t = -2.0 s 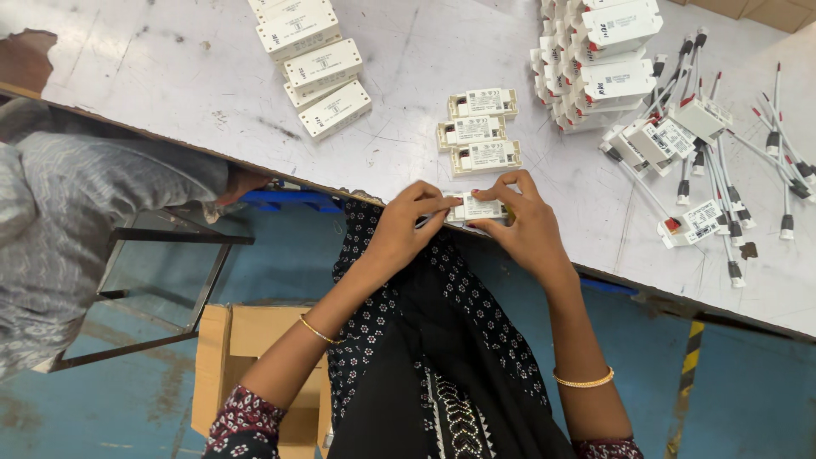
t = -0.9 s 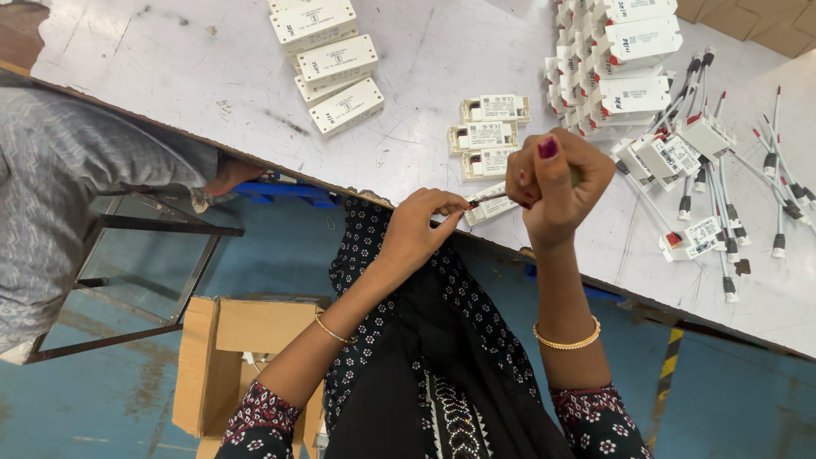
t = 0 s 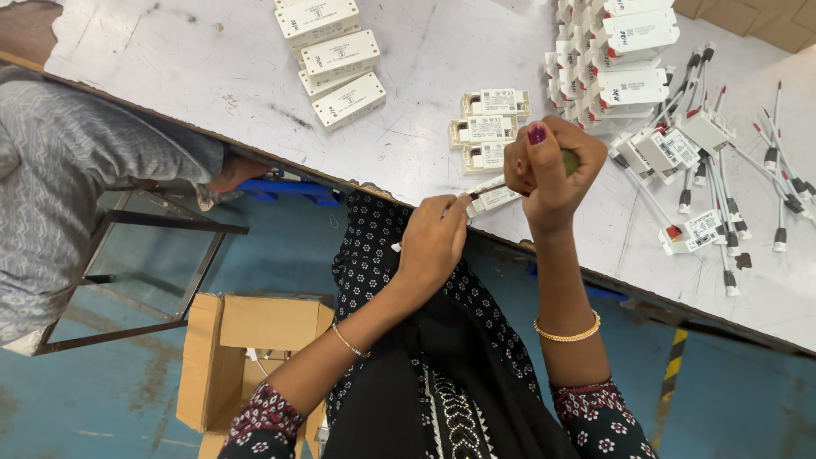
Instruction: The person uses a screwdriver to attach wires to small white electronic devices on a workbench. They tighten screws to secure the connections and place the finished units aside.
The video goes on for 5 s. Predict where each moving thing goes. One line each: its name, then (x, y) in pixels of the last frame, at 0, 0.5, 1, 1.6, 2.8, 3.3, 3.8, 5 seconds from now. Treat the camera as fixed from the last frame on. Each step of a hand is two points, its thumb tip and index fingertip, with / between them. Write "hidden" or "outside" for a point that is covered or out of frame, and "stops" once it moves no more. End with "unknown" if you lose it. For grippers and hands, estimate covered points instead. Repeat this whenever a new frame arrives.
screwdriver with yellow-green handle: (533, 172) (549, 177) (561, 155) (565, 161) (544, 259) (549, 260) (569, 255) (619, 284)
white LED driver module: (492, 196) (496, 198) (505, 190) (513, 188) (494, 220) (497, 218) (454, 197) (181, 19)
short white cable with connector: (423, 229) (412, 223) (417, 196) (422, 194) (427, 245) (414, 215) (382, 225) (144, 87)
left hand: (463, 217)/(465, 197) (463, 218)/(468, 200) (480, 200)/(483, 188) (482, 199)/(491, 188) (468, 234)/(465, 226) (476, 222)/(471, 217) (415, 204)/(416, 207) (538, 313)/(538, 326)
right hand: (539, 130)/(531, 168) (574, 127)/(562, 172) (579, 107)/(568, 151) (579, 112)/(571, 153) (494, 248)/(497, 213) (496, 244)/(503, 211) (515, 243)/(528, 197) (644, 250)/(609, 257)

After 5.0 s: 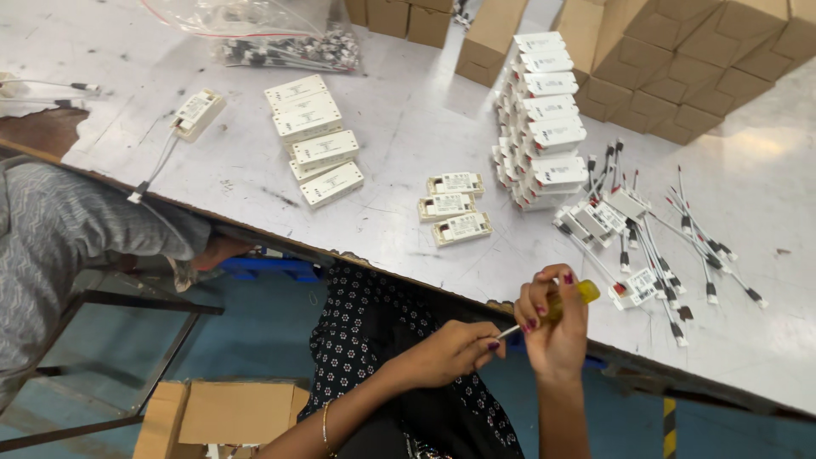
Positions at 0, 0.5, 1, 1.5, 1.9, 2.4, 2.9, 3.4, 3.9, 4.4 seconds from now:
screwdriver with yellow-green handle: (556, 307) (710, 314) (674, 207) outside (534, 353) (497, 377) (497, 337) (484, 318) (491, 306) (493, 235)
short white cable with connector: hidden hidden (733, 254) (806, 144) (469, 348) (435, 367) (432, 328) (438, 300) (435, 300) (414, 237)
left hand: (496, 343)/(499, 357) (470, 277)/(472, 288) (464, 237)/(461, 237) (453, 247)/(447, 252) (463, 339)/(474, 319) (434, 368)/(445, 357) (438, 327)/(443, 324) (441, 300)/(447, 297) (443, 304)/(443, 302) (429, 231)/(430, 231)
right hand: (570, 277)/(545, 285) (686, 303)/(678, 304) (663, 209)/(673, 198) outside (494, 343)/(495, 341) (457, 362)/(453, 356) (459, 320)/(453, 316) (462, 301)/(463, 306) (456, 296)/(455, 296) (468, 236)/(467, 200)

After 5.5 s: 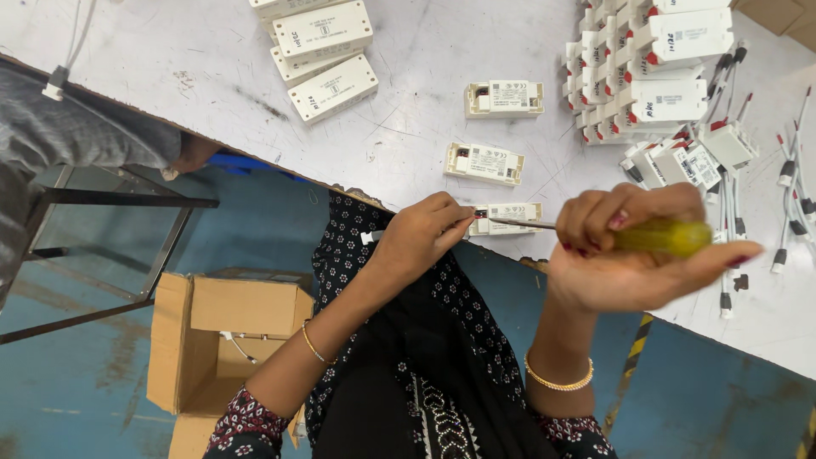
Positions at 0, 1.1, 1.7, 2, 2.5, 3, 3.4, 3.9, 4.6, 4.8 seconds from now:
screwdriver with yellow-green handle: (606, 233) (588, 223) (595, 225) (592, 223) (606, 233) (603, 238) (602, 238) (594, 239) (599, 267) (601, 265)
white LED driver module: (505, 219) (513, 217) (521, 218) (521, 216) (523, 222) (522, 224) (524, 226) (523, 221) (529, 225) (530, 224)
short white cable with connector: (414, 229) (409, 234) (418, 243) (422, 251) (423, 254) (432, 261) hidden hidden (484, 242) (488, 241)
left hand: (469, 223)/(469, 213) (473, 228)/(466, 222) (467, 238)/(475, 229) (485, 231)/(477, 226) (476, 243)/(484, 234) (468, 246)/(476, 235) (481, 245)/(479, 237) (489, 231)/(480, 228) (490, 246)/(480, 240) (492, 246)/(482, 240)
right hand: (776, 268)/(633, 234) (677, 238)/(611, 212) (690, 232)/(629, 210) (693, 224)/(623, 205) (702, 235)/(632, 216) (702, 242)/(630, 222) (707, 234)/(637, 217) (688, 240)/(623, 228) (696, 286)/(623, 253) (695, 282)/(624, 250)

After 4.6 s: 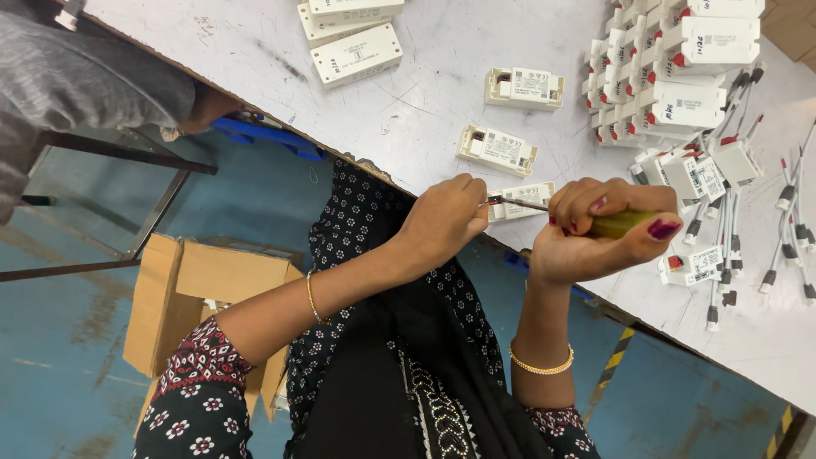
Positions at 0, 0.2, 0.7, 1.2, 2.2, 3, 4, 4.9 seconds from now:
screwdriver with yellow-green handle: (585, 219) (587, 219) (598, 212) (606, 224) (614, 245) (547, 306) (519, 347) (524, 334)
short white cable with connector: (477, 207) (481, 206) (490, 204) (444, 226) (486, 224) (466, 298) (447, 337) (461, 321)
left hand: (482, 211)/(473, 204) (484, 211)/(475, 204) (495, 209)/(486, 203) (494, 218)/(490, 208) (506, 225)/(500, 219) (494, 299)/(492, 288) (462, 350)/(460, 340) (472, 330)/(469, 321)
right hand: (674, 234)/(609, 209) (674, 232)/(610, 209) (693, 218)/(620, 202) (706, 232)/(635, 214) (701, 247)/(636, 229) (513, 298)/(516, 272) (483, 335)/(483, 340) (490, 327)/(483, 318)

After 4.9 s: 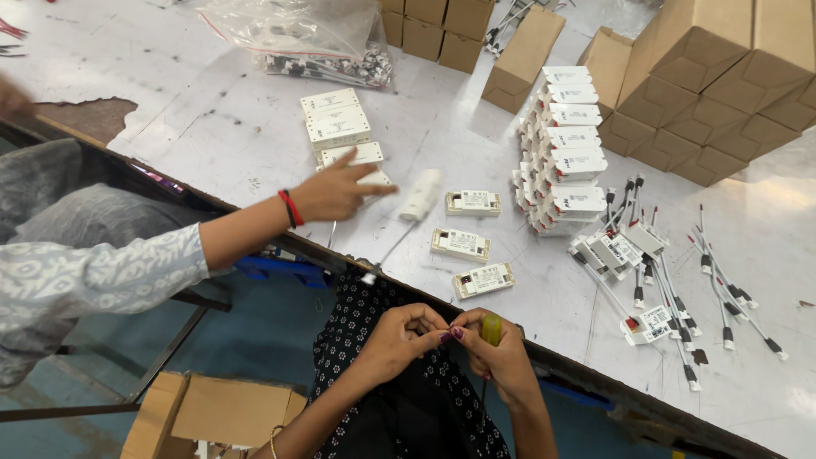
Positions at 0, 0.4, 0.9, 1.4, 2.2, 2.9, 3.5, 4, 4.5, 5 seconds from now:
screwdriver with yellow-green handle: (490, 335) (488, 315) (518, 278) (509, 266) (509, 290) (527, 209) (516, 204) (522, 209) (539, 208) (547, 215)
white LED driver module: (483, 280) (483, 280) (483, 280) (483, 280) (483, 280) (494, 264) (494, 260) (496, 257) (501, 256) (505, 252)
short white cable with connector: (436, 331) (446, 310) (437, 267) (434, 270) (446, 279) (423, 252) (421, 249) (424, 249) (436, 251) (440, 257)
left hand: (446, 337)/(444, 333) (457, 310)/(460, 308) (450, 268)/(451, 263) (465, 266)/(465, 261) (463, 280)/(465, 276) (459, 244)/(456, 242) (458, 242)/(456, 238) (461, 241)/(458, 240) (472, 240)/(467, 241) (478, 246)/(475, 246)
right hand: (459, 330)/(455, 329) (471, 306)/(469, 309) (498, 264)/(489, 265) (487, 258)/(482, 261) (478, 279)/(478, 276) (575, 187)/(548, 210) (548, 190)/(532, 208) (555, 192)/(540, 210) (577, 185)/(557, 208) (585, 200)/(567, 219)

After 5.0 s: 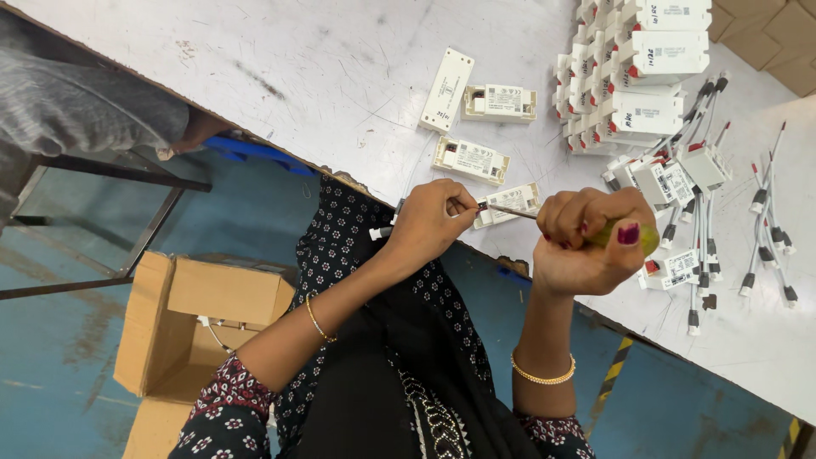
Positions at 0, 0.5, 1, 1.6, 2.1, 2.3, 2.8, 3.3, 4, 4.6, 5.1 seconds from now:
screwdriver with yellow-green handle: (574, 226) (559, 217) (571, 204) (594, 258) (510, 305) (508, 318) (533, 286) (564, 316) (521, 295) (529, 287) (539, 287)
white LED driver module: (506, 205) (506, 200) (513, 196) (507, 224) (504, 230) (504, 230) (485, 260) (469, 264) (471, 256) (478, 252) (487, 254)
short white cable with connector: (426, 222) (424, 217) (433, 216) (431, 232) (439, 270) (434, 286) (386, 288) (397, 270) (392, 260) (396, 256) (400, 260)
left hand: (474, 214)/(471, 212) (473, 209)/(471, 207) (486, 201)/(480, 203) (470, 228)/(467, 222) (460, 276)/(463, 270) (456, 297)/(458, 287) (409, 291)/(414, 284) (430, 266)/(431, 257) (431, 264)/(429, 257) (440, 261)/(435, 253) (448, 262)/(443, 257)
right hand: (636, 227)/(598, 229) (600, 217)/(572, 226) (620, 198)/(591, 211) (694, 272)/(632, 262) (476, 284)/(476, 274) (476, 298)/(475, 287) (502, 270)/(512, 246) (540, 277)/(527, 265) (601, 290)/(536, 311) (602, 280)/(546, 305) (617, 280)/(562, 299)

